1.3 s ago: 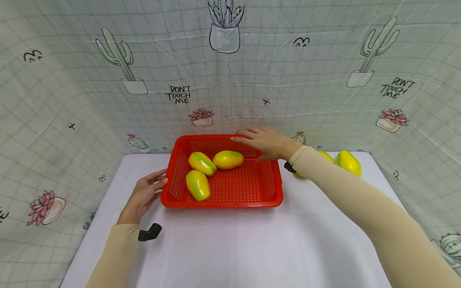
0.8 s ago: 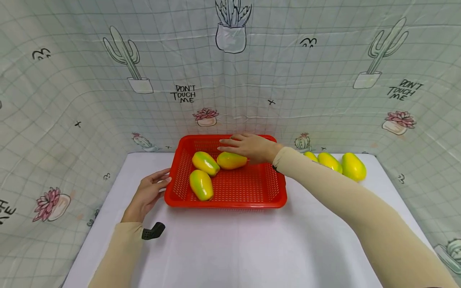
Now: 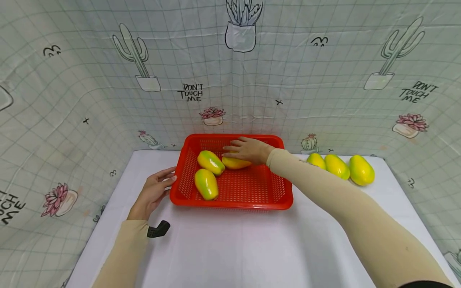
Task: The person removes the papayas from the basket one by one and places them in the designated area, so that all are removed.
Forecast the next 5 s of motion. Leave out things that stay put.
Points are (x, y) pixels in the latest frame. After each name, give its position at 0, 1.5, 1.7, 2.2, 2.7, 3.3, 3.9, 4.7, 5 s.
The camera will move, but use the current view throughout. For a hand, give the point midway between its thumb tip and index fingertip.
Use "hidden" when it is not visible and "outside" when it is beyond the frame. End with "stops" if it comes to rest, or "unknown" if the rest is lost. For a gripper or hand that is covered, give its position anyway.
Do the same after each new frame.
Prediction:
yellow-green papaya: (236, 162) (247, 168) (247, 171) (248, 174) (245, 175) (246, 166) (269, 159) (313, 166) (319, 176)
right hand: (238, 157) (244, 166) (242, 169) (247, 172) (245, 173) (246, 166) (270, 160) (313, 167) (320, 176)

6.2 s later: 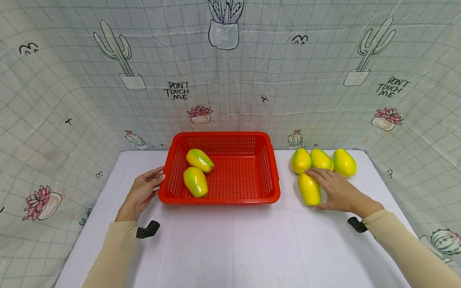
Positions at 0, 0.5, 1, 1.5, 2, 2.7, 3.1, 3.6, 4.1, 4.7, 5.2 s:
yellow-green papaya: (310, 189) (307, 190) (300, 189) (298, 190) (300, 190) (303, 187) stops
right hand: (310, 189) (308, 191) (307, 190) (304, 191) (305, 191) (289, 168) (267, 161) (244, 159) (224, 166) (206, 176) (196, 185)

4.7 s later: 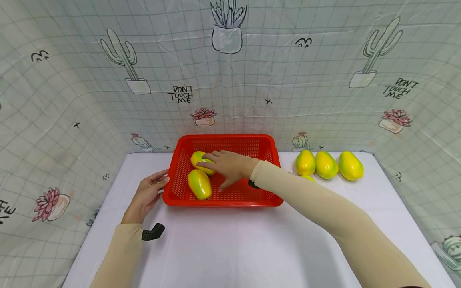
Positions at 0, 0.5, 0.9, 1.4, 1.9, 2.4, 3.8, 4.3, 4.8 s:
yellow-green papaya: (200, 184) (200, 186) (200, 186) (200, 186) (208, 175) (230, 164) (307, 167) (329, 176) (336, 186)
right hand: (210, 178) (200, 187) (199, 187) (200, 188) (208, 176) (229, 168) (306, 170) (327, 178) (334, 188)

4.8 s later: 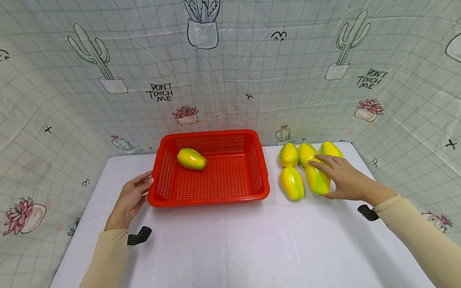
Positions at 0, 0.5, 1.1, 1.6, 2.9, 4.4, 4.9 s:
right hand: (316, 179) (316, 184) (314, 185) (313, 186) (313, 185) (280, 163) (267, 160)

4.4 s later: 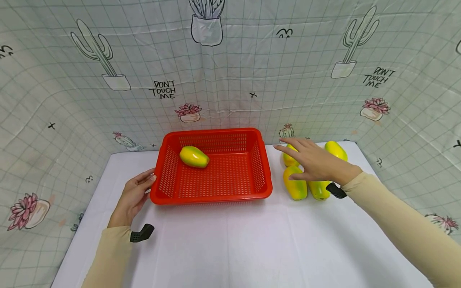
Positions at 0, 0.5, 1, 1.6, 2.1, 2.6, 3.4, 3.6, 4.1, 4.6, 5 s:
right hand: (283, 163) (270, 159) (255, 157) (238, 157) (227, 157) (217, 158) (204, 159) (203, 159) (199, 158) (196, 156) (195, 156)

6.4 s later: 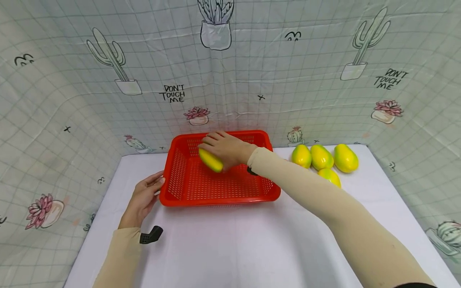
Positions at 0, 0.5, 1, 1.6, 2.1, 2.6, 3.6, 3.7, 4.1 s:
yellow-green papaya: (211, 159) (227, 159) (246, 155) (275, 153) (293, 157) (309, 162) (346, 169) (348, 170) (357, 176)
right hand: (212, 159) (227, 159) (246, 157) (275, 155) (292, 159) (309, 162) (345, 171) (347, 172) (355, 177)

